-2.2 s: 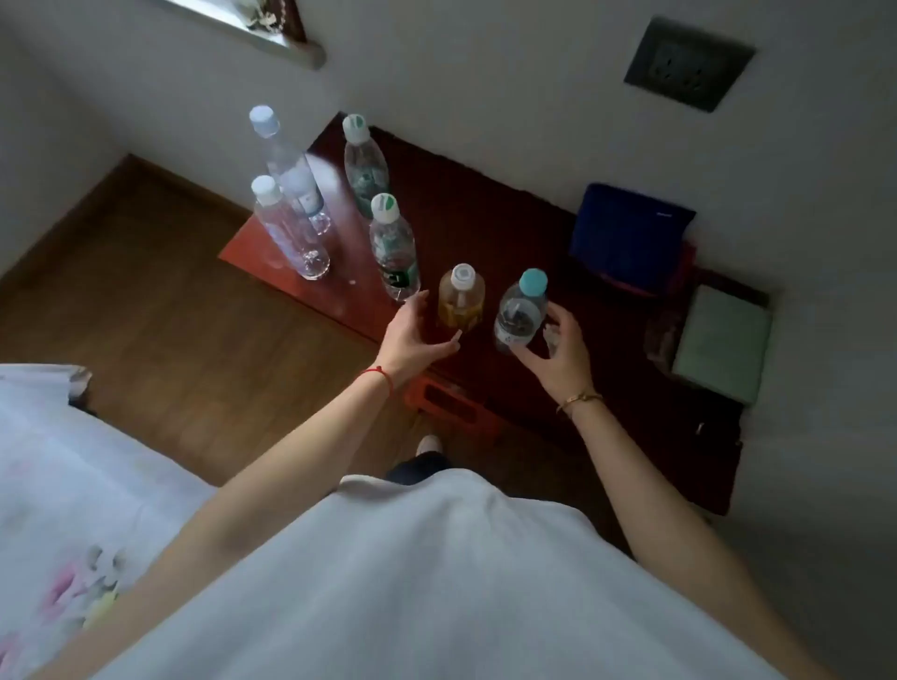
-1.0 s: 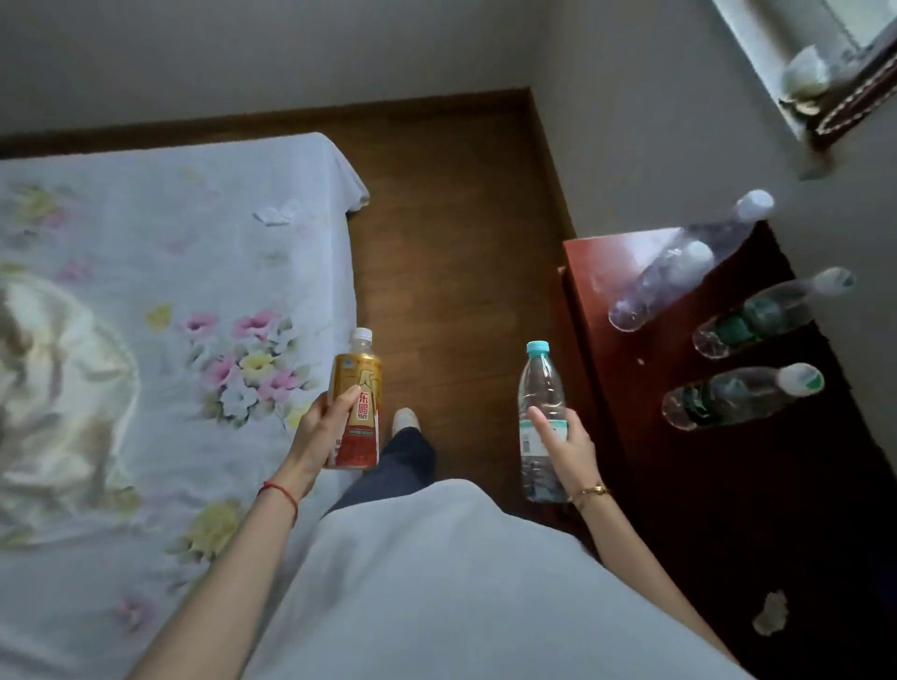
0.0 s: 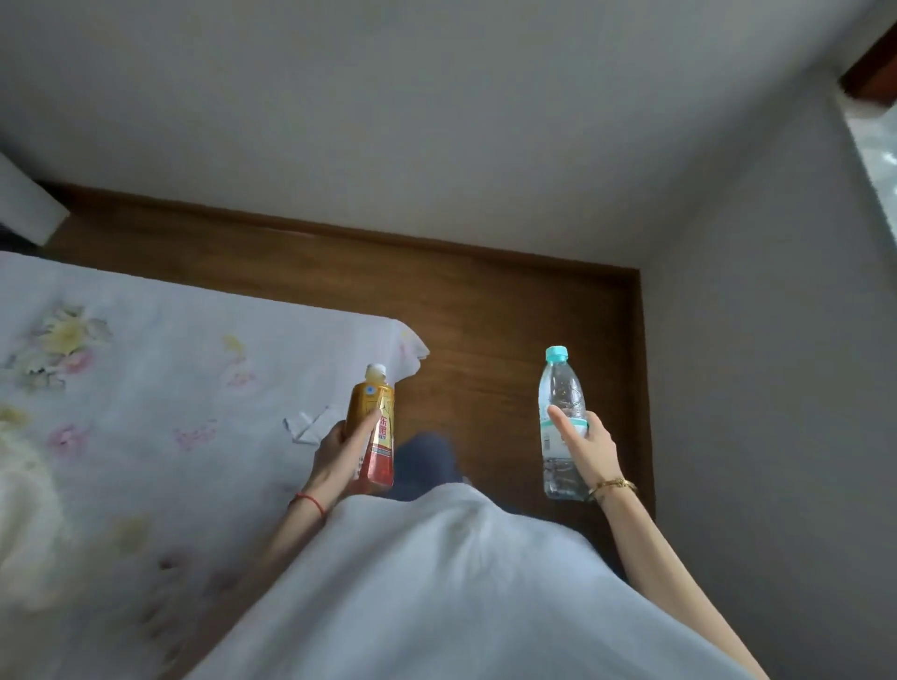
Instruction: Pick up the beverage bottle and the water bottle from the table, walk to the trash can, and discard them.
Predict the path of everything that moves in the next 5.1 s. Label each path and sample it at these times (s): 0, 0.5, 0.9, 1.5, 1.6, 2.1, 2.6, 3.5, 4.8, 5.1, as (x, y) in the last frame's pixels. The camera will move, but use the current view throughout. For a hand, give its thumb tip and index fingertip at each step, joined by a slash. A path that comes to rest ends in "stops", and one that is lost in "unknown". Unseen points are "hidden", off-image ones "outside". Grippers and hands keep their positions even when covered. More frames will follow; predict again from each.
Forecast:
yellow and red iced tea bottle: (373, 429) (344, 215) (266, 160) (116, 114) (82, 120) outside outside outside outside hidden
water bottle with teal cap: (563, 426) (498, 208) (374, 92) (183, 47) (150, 50) outside outside outside outside hidden
left hand: (378, 411)/(370, 423) (344, 190)/(349, 229) (256, 144)/(271, 173) (97, 106)/(127, 132) (59, 111)/(89, 137) outside outside outside outside outside
right hand: (549, 408)/(561, 413) (482, 188)/(504, 200) (353, 76)/(375, 100) (165, 45)/(184, 58) (129, 48)/(152, 62) outside outside outside outside outside

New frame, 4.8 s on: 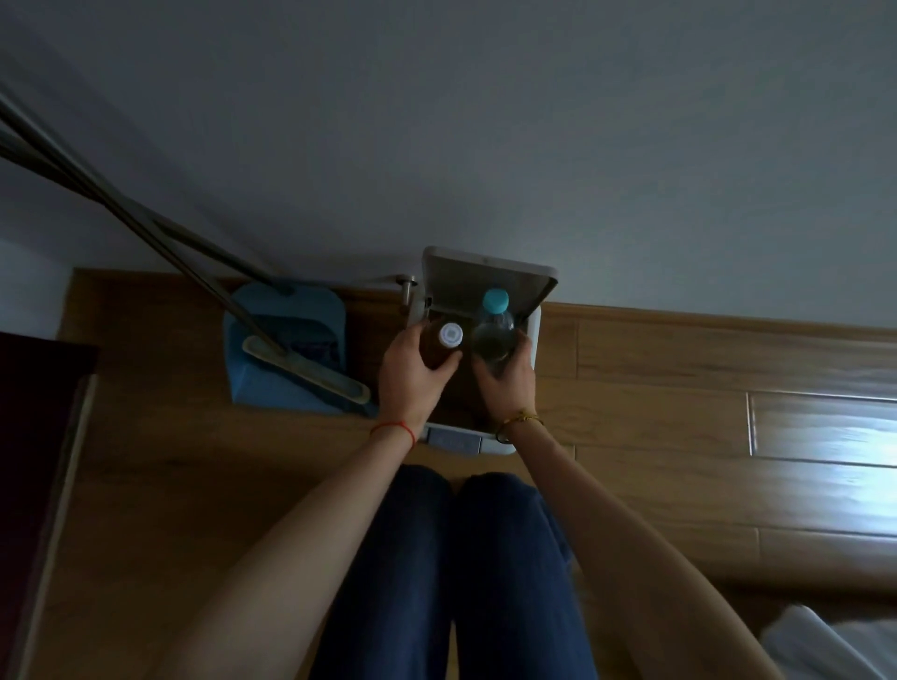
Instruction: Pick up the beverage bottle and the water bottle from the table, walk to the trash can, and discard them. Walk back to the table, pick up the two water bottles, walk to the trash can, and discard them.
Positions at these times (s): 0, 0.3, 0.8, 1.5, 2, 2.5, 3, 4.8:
left hand: (461, 354)/(438, 325) (443, 365)/(432, 346) outside (791, 599)/(718, 573) outside outside outside unknown
right hand: (474, 360)/(511, 330) (505, 370)/(513, 353) outside outside outside outside outside unknown

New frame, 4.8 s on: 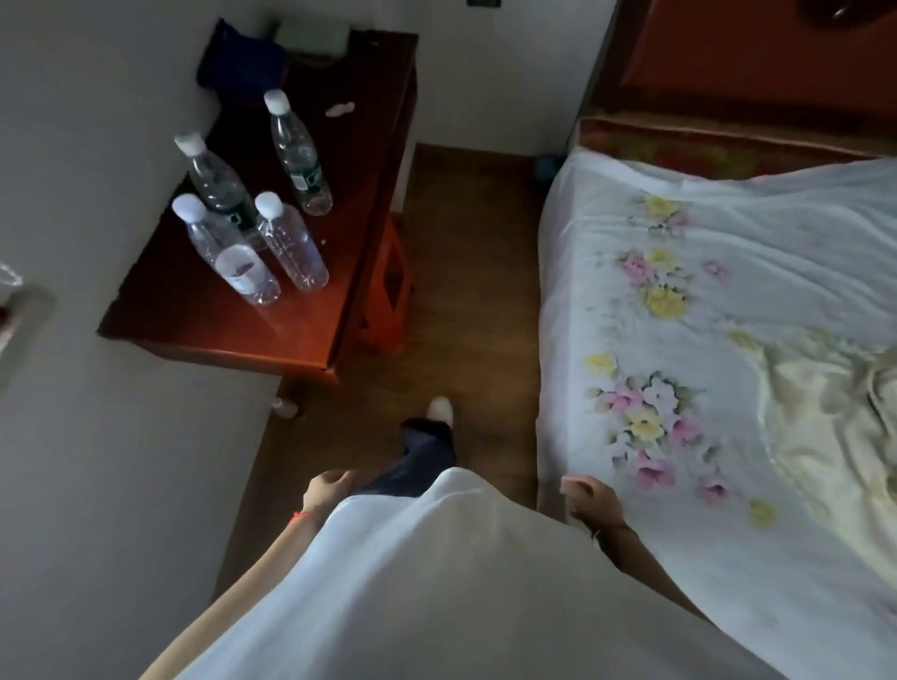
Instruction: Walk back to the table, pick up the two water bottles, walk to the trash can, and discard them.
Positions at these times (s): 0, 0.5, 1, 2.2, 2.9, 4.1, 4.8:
clear ribbed bottle with white cap: (294, 245) (294, 245) (294, 245) (387, 276) (562, 438) outside outside
water bottle with green label: (300, 158) (300, 158) (300, 158) (369, 169) (390, 341) outside outside
right hand: (561, 486)/(556, 492) (543, 269)/(540, 273) (467, 164)/(463, 165) (352, 158)/(352, 169) (389, 352)/(388, 352) outside outside

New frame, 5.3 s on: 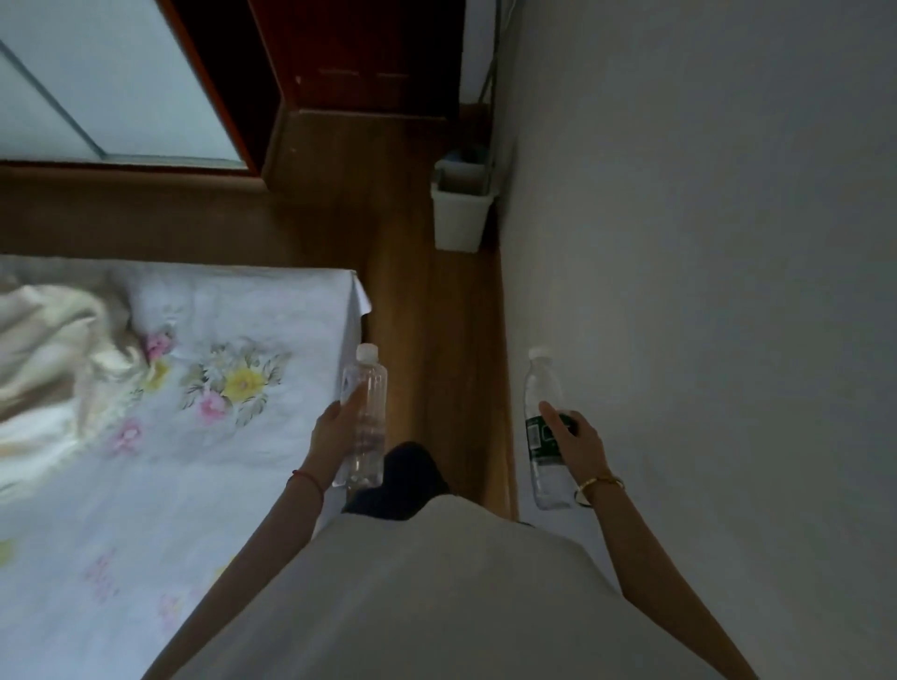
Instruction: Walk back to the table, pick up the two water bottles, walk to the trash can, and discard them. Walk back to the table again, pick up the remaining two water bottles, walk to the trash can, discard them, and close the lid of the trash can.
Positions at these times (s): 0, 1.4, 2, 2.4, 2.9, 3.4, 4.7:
clear ribbed bottle with white cap: (363, 419) (346, 24) outside (440, 0) (464, 123) (461, 168) hidden
water bottle with green label: (548, 430) (452, 35) (450, 15) (446, 52) (465, 140) (451, 175) hidden
left hand: (364, 385)/(369, 406) outside/(348, 34) outside outside/(447, 9) (458, 124)/(469, 125) (454, 167)/(472, 166) (420, 72)/(420, 84)
right hand: (542, 410)/(544, 420) (447, 20)/(451, 41) (457, 0)/(457, 28) (453, 39)/(453, 64) (458, 132)/(468, 146) (455, 169)/(472, 181) (324, 111)/(326, 124)

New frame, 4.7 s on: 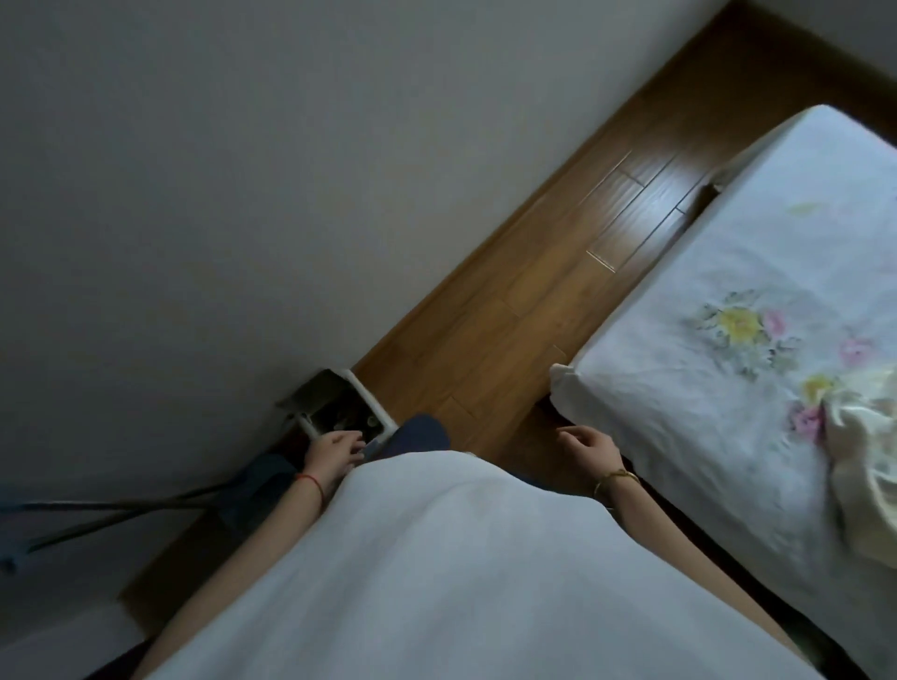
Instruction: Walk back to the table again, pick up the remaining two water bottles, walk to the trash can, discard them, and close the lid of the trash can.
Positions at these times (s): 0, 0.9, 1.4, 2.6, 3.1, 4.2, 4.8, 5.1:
left hand: (357, 436)/(360, 440) (541, 109)/(546, 110) (654, 2)/(646, 16) outside outside outside outside outside
right hand: (562, 432)/(557, 432) (676, 216)/(671, 220) (803, 76)/(797, 80) outside outside outside outside outside

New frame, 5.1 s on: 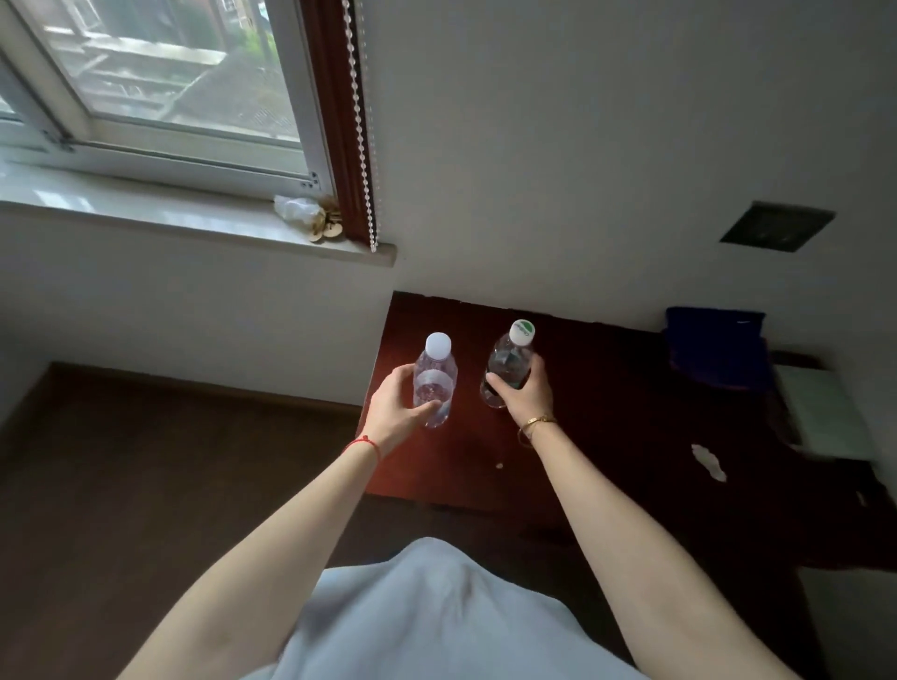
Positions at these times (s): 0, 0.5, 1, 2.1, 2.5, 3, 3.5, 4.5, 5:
water bottle with white and blue label: (435, 383) (374, 447) outside outside outside hidden hidden hidden hidden
water bottle with green label: (507, 366) (526, 437) (451, 528) outside outside outside hidden hidden hidden
left hand: (441, 404)/(417, 369) (374, 427)/(372, 434) outside/(275, 677) outside outside unknown
right hand: (485, 379)/(516, 356) (518, 418)/(515, 420) (433, 510)/(433, 516) outside outside outside unknown

